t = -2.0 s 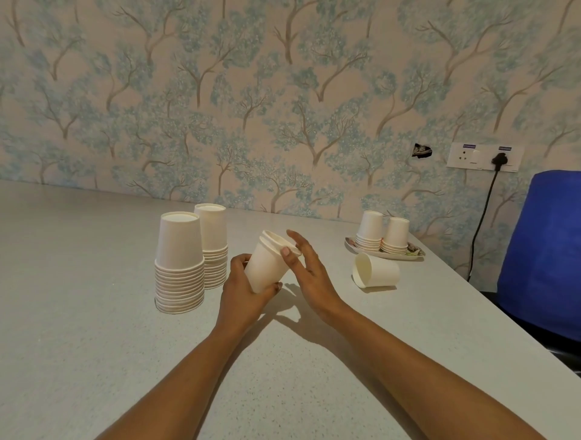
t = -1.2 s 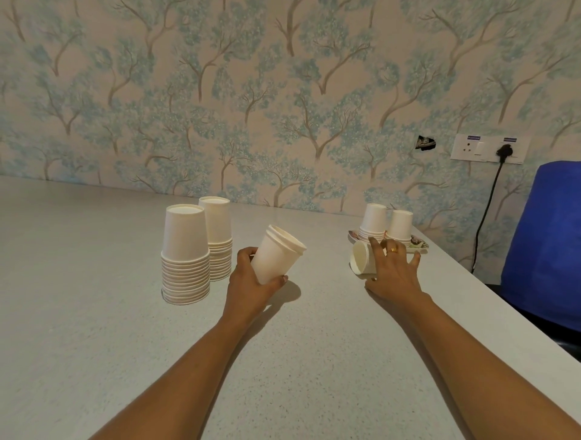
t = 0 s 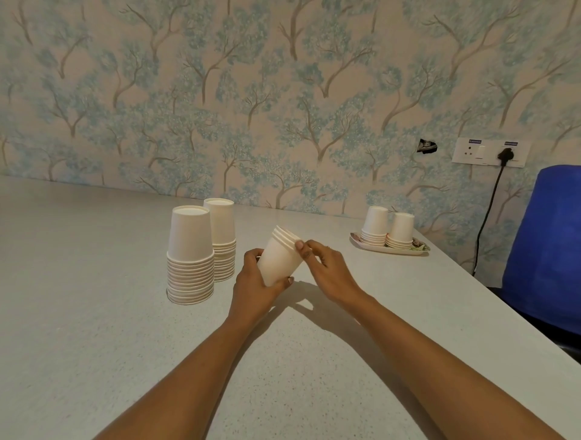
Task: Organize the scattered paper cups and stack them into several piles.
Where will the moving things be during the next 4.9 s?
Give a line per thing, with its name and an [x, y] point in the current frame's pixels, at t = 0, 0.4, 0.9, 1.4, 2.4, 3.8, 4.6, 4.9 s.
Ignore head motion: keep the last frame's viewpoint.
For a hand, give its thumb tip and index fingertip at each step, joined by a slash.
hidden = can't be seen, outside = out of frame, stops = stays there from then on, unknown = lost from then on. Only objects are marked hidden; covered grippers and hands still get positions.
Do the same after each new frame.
short stack of white paper cups: [280, 258] [289, 256] [293, 260] [238, 219] [220, 226] [333, 239] [423, 183] [435, 164]
tall stack of white paper cups: [190, 255] [190, 255] [190, 255] [190, 251] [217, 267] [329, 273] [413, 209] [425, 187]
left hand: [292, 274]/[263, 245] [296, 278]/[270, 245] [238, 265]/[208, 247] [220, 272]/[169, 244] [239, 285]/[208, 250] [331, 327]/[310, 265] [376, 283]/[354, 266] [373, 275]/[354, 260]
right hand: [297, 242]/[293, 255] [278, 257]/[310, 229] [278, 256]/[310, 233] [228, 242]/[247, 202] [198, 242]/[234, 196] [299, 301]/[344, 256] [391, 232]/[427, 205] [403, 206]/[437, 187]

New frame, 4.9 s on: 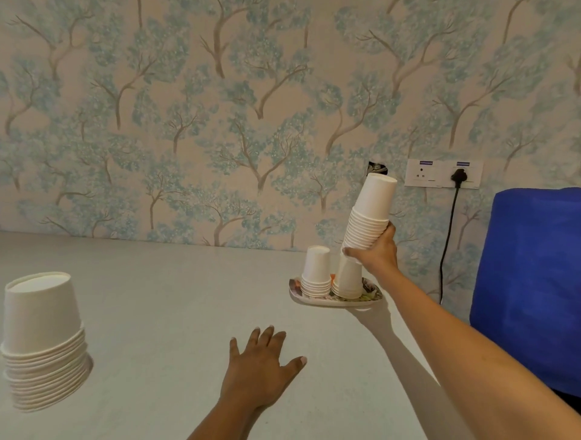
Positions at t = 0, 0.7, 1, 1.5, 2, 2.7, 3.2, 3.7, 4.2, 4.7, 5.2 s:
short stack of white paper cups: [375, 197] [358, 221] [354, 234] stops
tall stack of white paper cups: [367, 224] [354, 245] [350, 259] stops
tall stack of white paper cups: [45, 340] [45, 340] [45, 340] [45, 340] [45, 340] [44, 337] [51, 335] [189, 313] [308, 288] [331, 226] [323, 223]
left hand: [301, 354]/[282, 326] [301, 354]/[282, 326] [301, 355]/[282, 327] [294, 355]/[278, 330] [221, 407]/[208, 372] outside/[23, 436] outside/[27, 434] [142, 427]/[126, 395] [243, 367]/[224, 344] [260, 347]/[241, 324] [261, 347]/[242, 323]
right hand: [342, 249]/[382, 223] [334, 267]/[367, 246] [333, 280]/[365, 262] [344, 297]/[364, 279] [223, 327]/[237, 318] [5, 394]/[101, 320] [5, 392]/[90, 316] [161, 354]/[212, 301] [283, 316]/[324, 282] [309, 250]/[346, 225] [304, 245]/[337, 223]

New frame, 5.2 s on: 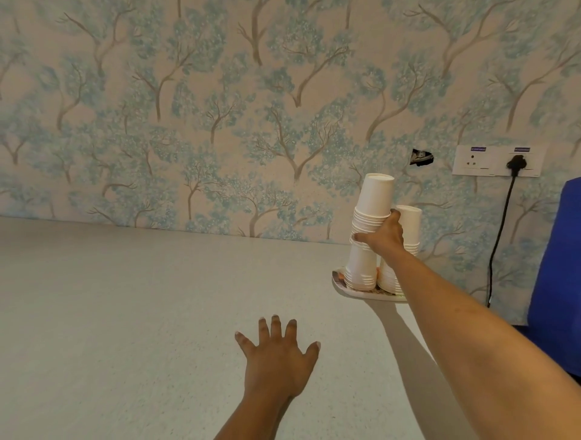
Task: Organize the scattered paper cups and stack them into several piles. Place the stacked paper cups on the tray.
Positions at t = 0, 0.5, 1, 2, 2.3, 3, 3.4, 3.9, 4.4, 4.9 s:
tall stack of white paper cups: [372, 213] [363, 234] [360, 242] [358, 245] [358, 245] [358, 245] [358, 245] [358, 245] [358, 245] hidden
left hand: [314, 339]/[291, 314] [315, 339]/[291, 314] [314, 339]/[291, 314] [313, 346]/[293, 323] [320, 386]/[303, 353] outside/[336, 437] outside unknown
right hand: [351, 236]/[386, 214] [347, 247]/[375, 238] [350, 259]/[372, 260] [365, 355]/[375, 335] [378, 401]/[391, 371] outside outside unknown

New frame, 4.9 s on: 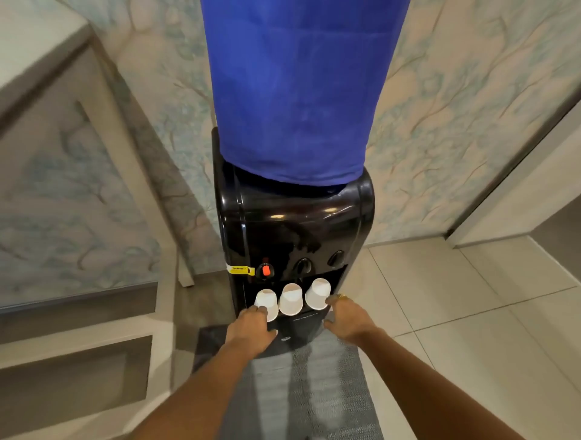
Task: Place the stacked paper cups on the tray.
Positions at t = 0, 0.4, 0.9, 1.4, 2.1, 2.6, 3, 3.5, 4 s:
white paper cup: [266, 304] [266, 304] [271, 304] [272, 308] [270, 308] [268, 301] [282, 297] [297, 299] [296, 304]
white paper cup: [290, 299] [290, 299] [290, 299] [290, 299] [290, 299] [290, 299] [290, 299] [301, 303] [300, 309]
white paper cup: [318, 294] [318, 294] [312, 296] [315, 295] [293, 296] [290, 299] [293, 299] [300, 303] [299, 309]
left hand: [276, 327]/[265, 309] [274, 320]/[264, 297] [270, 310]/[263, 290] [272, 311]/[262, 293] [270, 310]/[259, 292] [267, 308]/[256, 294] [284, 303]/[273, 285] [294, 298]/[289, 287] [295, 305]/[288, 290]
right hand: [324, 319]/[326, 300] [318, 303]/[318, 280] [315, 298]/[313, 282] [313, 299]/[324, 276] [289, 296]/[299, 283] [288, 305]/[296, 288] [297, 316]/[308, 292] [304, 313]/[313, 303] [303, 300]/[297, 311]

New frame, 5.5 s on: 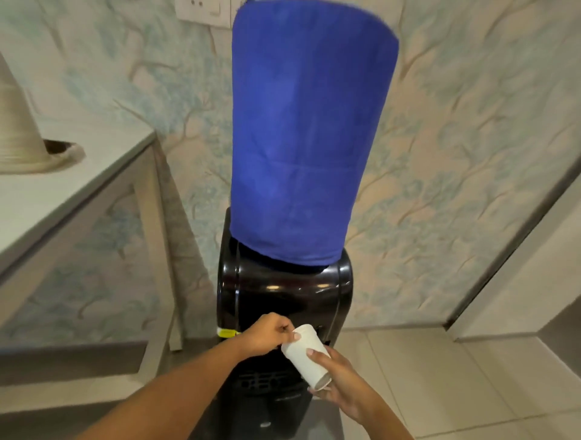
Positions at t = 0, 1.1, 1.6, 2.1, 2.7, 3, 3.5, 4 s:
white paper cup: [308, 357] [24, 317] outside outside outside outside outside outside
white paper cup: [298, 340] outside outside outside outside outside outside outside
white paper cup: [300, 343] outside outside outside outside outside outside outside
left hand: [300, 335]/[297, 340] outside outside outside outside outside outside outside
right hand: [305, 353]/[308, 349] outside/[92, 288] outside outside outside outside outside outside

